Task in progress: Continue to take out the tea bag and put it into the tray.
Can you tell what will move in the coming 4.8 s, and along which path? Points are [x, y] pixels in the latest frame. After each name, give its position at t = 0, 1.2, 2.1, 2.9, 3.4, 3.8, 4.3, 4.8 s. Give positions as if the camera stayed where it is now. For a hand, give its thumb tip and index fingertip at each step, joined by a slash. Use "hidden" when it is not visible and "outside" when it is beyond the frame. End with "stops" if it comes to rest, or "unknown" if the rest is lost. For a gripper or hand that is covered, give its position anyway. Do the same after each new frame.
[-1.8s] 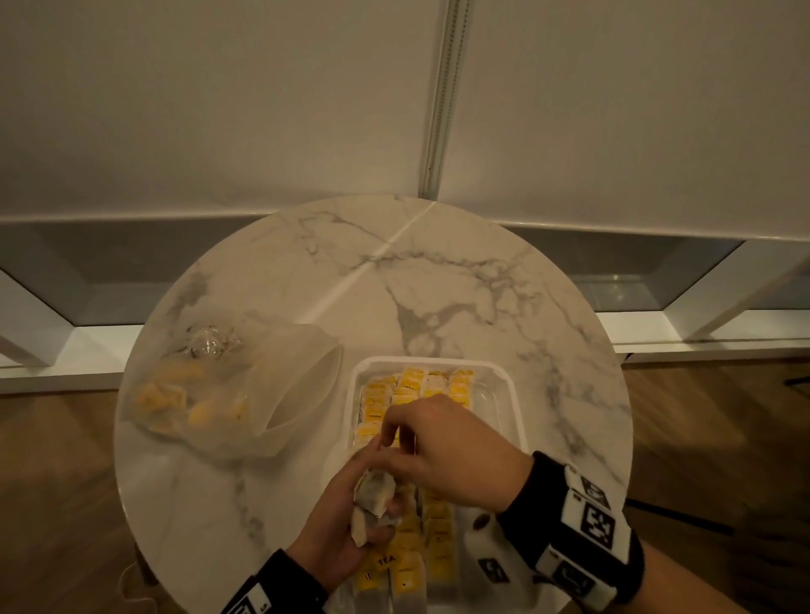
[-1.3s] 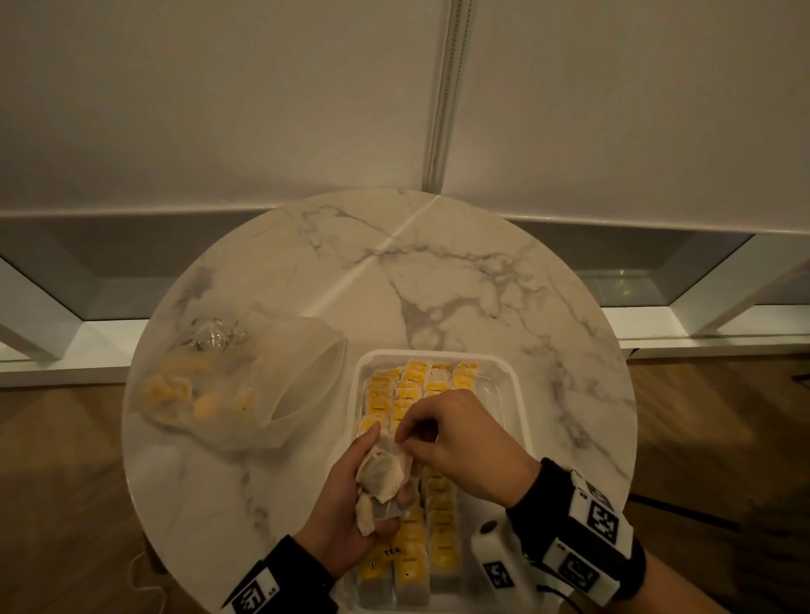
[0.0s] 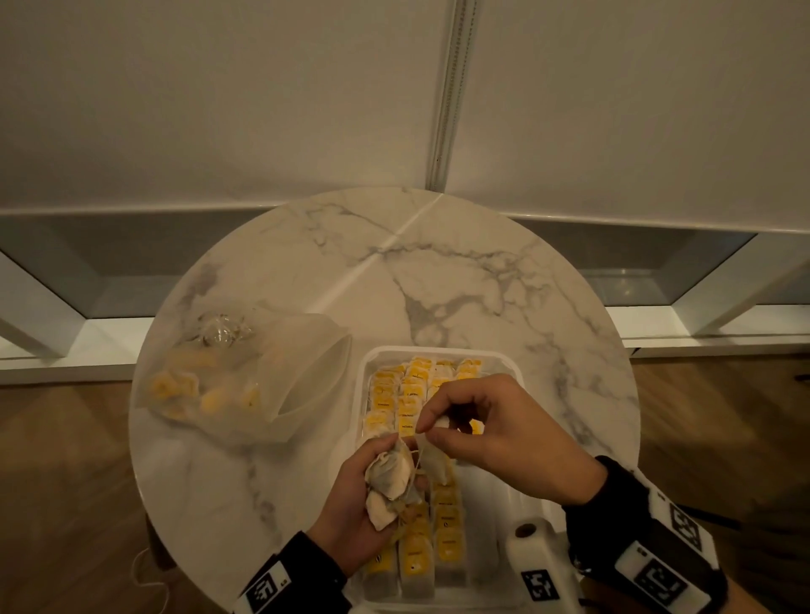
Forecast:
bunch of tea bags: [390, 481] [376, 477] stops
tea bag with yellow tag: [435, 456] [503, 437] [468, 457] [477, 486] [481, 478] [484, 477] [481, 475] [471, 467]
left hand: [405, 436]/[427, 454] [402, 445]/[417, 446] [397, 445]/[410, 448] stops
right hand: [430, 431]/[420, 434] [515, 425]/[507, 429] [468, 435]/[465, 430] [483, 486]/[479, 463] [490, 456]/[501, 468] [496, 473]/[482, 483] [480, 471]/[478, 470] [480, 459]/[475, 461]

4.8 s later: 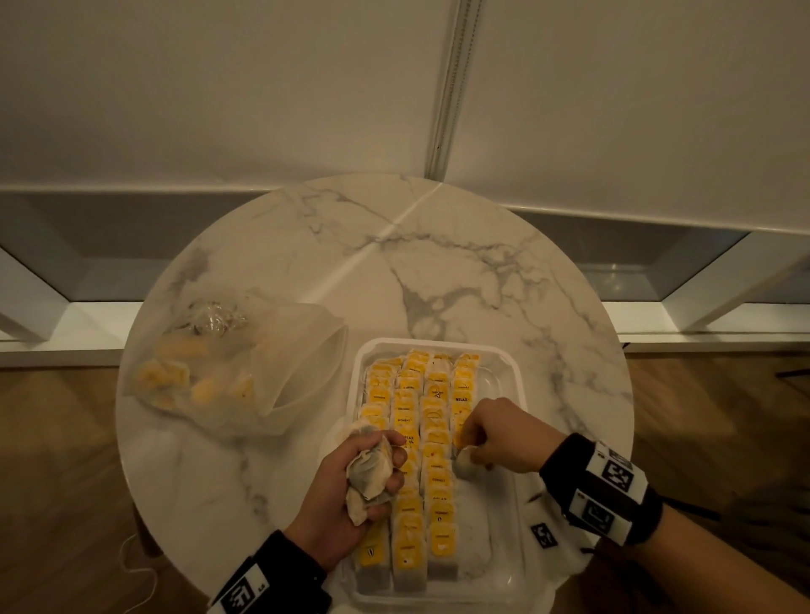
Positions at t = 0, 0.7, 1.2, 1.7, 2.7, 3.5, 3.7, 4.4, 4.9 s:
bunch of tea bags: [370, 475] [369, 473] [369, 473] [381, 470] [394, 463] [391, 459] [392, 461] [414, 462] [394, 464]
tea bag with yellow tag: hidden hidden hidden [392, 468] [439, 446] [480, 410] [482, 440] [460, 460] [482, 430]
left hand: [396, 443]/[407, 444] [397, 440]/[409, 443] [397, 441]/[407, 444] [393, 408]/[423, 435] [426, 434]/[433, 442] [434, 433]/[428, 437] [427, 434]/[430, 438] [456, 458]/[455, 457] [429, 443]/[432, 444]
right hand: [476, 453]/[471, 456] [461, 428]/[468, 410] [458, 425]/[466, 425] [387, 482]/[390, 457] [444, 422]/[445, 445] [487, 409]/[480, 413] [484, 424]/[473, 426] [461, 447]/[457, 439] [487, 423]/[487, 430]

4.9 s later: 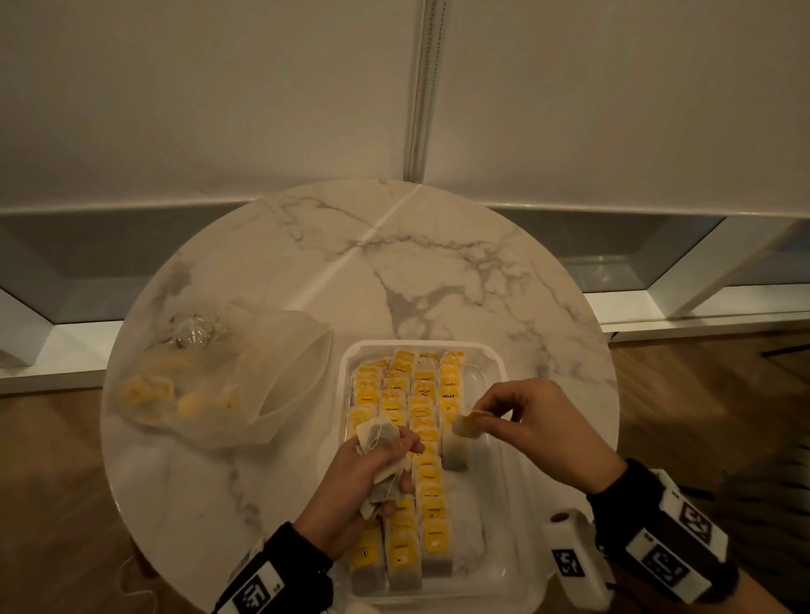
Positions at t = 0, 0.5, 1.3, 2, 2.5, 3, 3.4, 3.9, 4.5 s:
bunch of tea bags: [381, 463] [370, 463] [365, 464] [381, 490] [377, 467] [375, 466] [378, 469] [385, 472] [387, 476]
tea bag with yellow tag: [467, 424] [460, 467] [455, 460] stops
tea bag with yellow tag: hidden hidden [366, 447] [389, 445] [427, 395] [439, 404] [450, 408] [425, 427] [426, 441]
tea bag with yellow tag: hidden hidden hidden [386, 487] [381, 463] [377, 461] [380, 464] [390, 475] [391, 476]
left hand: [414, 440]/[419, 441] [399, 436]/[406, 441] [369, 415]/[399, 439] [379, 405]/[423, 455] [378, 413]/[410, 440] [386, 421]/[407, 437] [404, 427]/[408, 438] [423, 440]/[423, 447] [418, 433]/[430, 433]
right hand: [471, 417]/[472, 424] [461, 455]/[457, 452] [434, 421]/[447, 421] [392, 421]/[394, 418] [440, 380]/[447, 384] [448, 381]/[451, 387] [452, 386]/[458, 394] [430, 400]/[435, 413] [435, 434]/[440, 427]

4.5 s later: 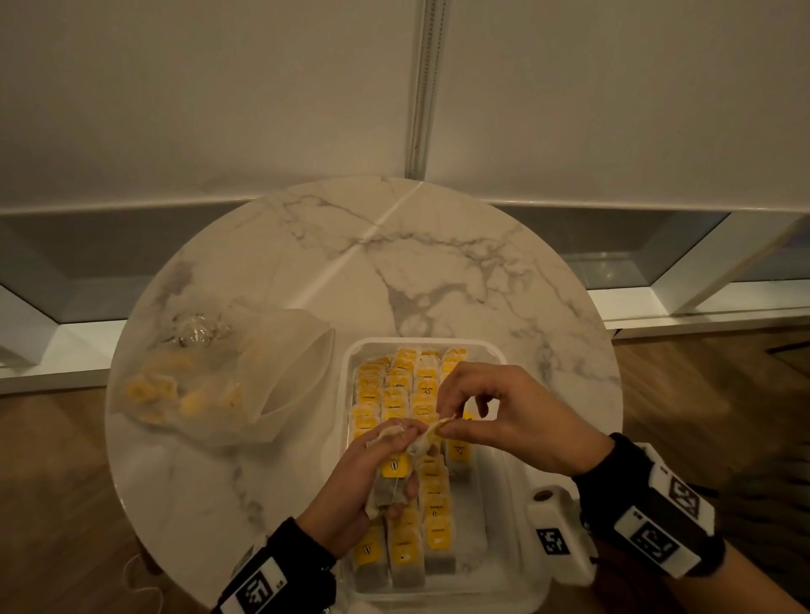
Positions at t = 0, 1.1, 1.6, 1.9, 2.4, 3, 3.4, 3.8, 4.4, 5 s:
bunch of tea bags: [390, 473] [373, 466] [377, 466] [380, 477] [381, 488] [387, 474] [373, 465] [367, 469] [345, 469] [342, 474]
tea bag with yellow tag: [428, 438] [459, 468] [460, 475] [460, 475] [460, 475] [460, 475] [460, 475] hidden hidden hidden
tea bag with yellow tag: [394, 473] [375, 462] [379, 462] [387, 462] [392, 446] [423, 395] [480, 432] [468, 510] [461, 481] [464, 489]
tea bag with yellow tag: hidden hidden hidden hidden hidden [406, 445] [386, 439] [379, 441] [358, 441] [355, 447]
left hand: [420, 430]/[432, 430] [392, 428]/[406, 435] [389, 422]/[411, 436] [382, 409]/[418, 442] [395, 418]/[426, 444] [403, 426]/[427, 446] [388, 420]/[408, 438] [381, 423]/[402, 441] [358, 423]/[382, 438] [355, 429]/[378, 443]
right hand: [438, 431]/[442, 425] [457, 440]/[455, 435] [408, 426]/[424, 423] [374, 457]/[377, 428] [395, 432]/[402, 428] [437, 380]/[439, 377] [487, 418]/[495, 420] [465, 491]/[464, 491] [465, 450]/[466, 443] [474, 512]/[469, 515]

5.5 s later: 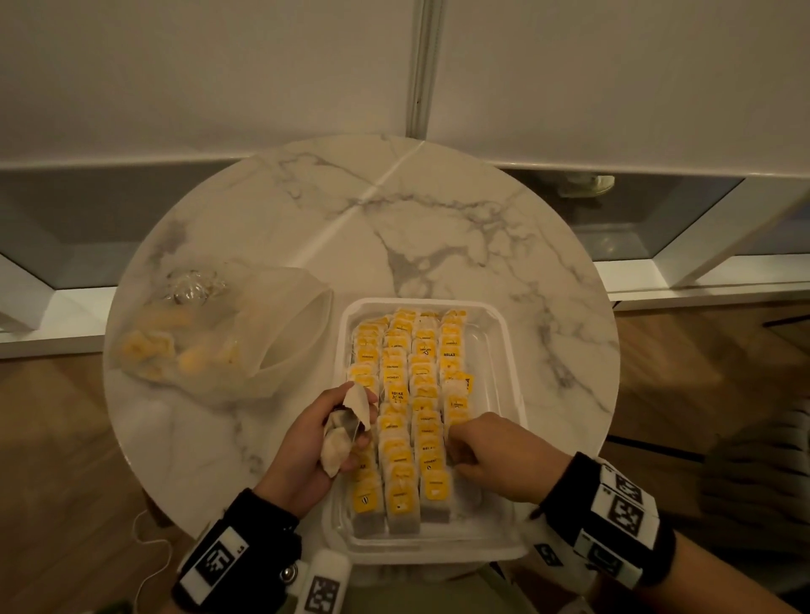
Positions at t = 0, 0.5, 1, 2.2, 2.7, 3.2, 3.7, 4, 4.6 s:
bunch of tea bags: [344, 432] [369, 452] hidden hidden hidden hidden hidden hidden hidden
tea bag with yellow tag: [461, 456] [465, 448] [471, 440] hidden hidden hidden hidden hidden hidden
tea bag with yellow tag: [358, 405] [395, 420] [459, 399] [469, 471] [461, 459] [460, 468] [464, 489] [468, 479] [476, 457]
tea bag with yellow tag: hidden hidden [399, 488] [376, 551] [352, 538] [335, 520] [340, 534] [342, 538] [396, 571]
left hand: [357, 386]/[379, 402] [384, 395]/[407, 411] [428, 420]/[447, 440] [395, 480]/[408, 482] [372, 480]/[385, 488] [344, 479]/[358, 490] [356, 486]/[366, 497] [354, 484]/[368, 497] [415, 477]/[452, 513]
right hand: [458, 461]/[459, 459] [404, 443]/[414, 429] [470, 398]/[469, 402] [461, 450]/[461, 454] [450, 427]/[447, 427] [465, 482]/[470, 480] [465, 467]/[469, 464] [463, 462]/[463, 462] [403, 546]/[393, 505]

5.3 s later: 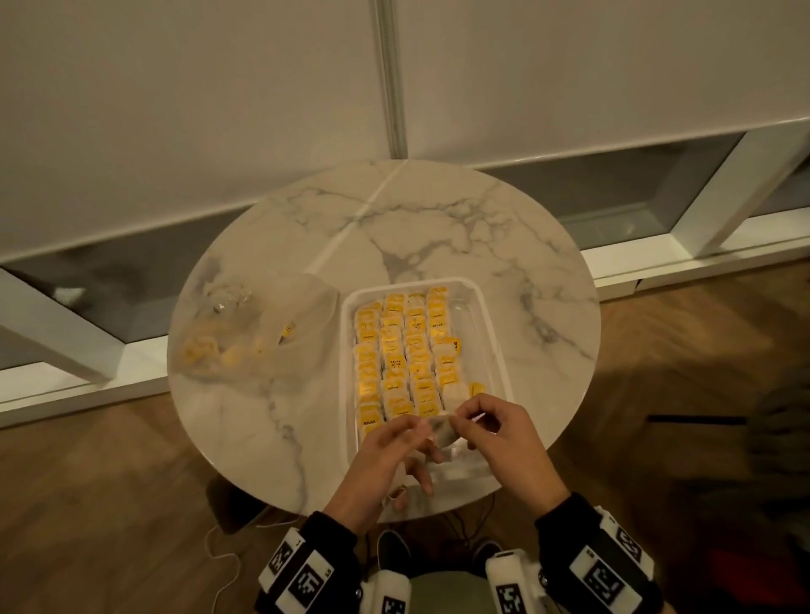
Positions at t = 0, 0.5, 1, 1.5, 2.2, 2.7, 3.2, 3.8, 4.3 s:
tea bag with yellow tag: [442, 430] [454, 429] [459, 430] [466, 415] [455, 421] [454, 449] [458, 447] [447, 444] [441, 439]
left hand: [429, 422]/[437, 433] [446, 433]/[442, 443] [455, 410]/[455, 405] [453, 407]/[456, 407] [447, 411]/[455, 410] [461, 461]/[457, 456] [450, 455]/[457, 447] [444, 436]/[448, 425] [445, 426]/[443, 417]
right hand: [455, 421]/[454, 427] [453, 422]/[447, 423] [471, 415]/[454, 415] [471, 422]/[453, 410] [459, 425]/[448, 419] [474, 440]/[458, 432] [460, 451]/[444, 431] [460, 450]/[448, 439] [442, 451]/[436, 449]

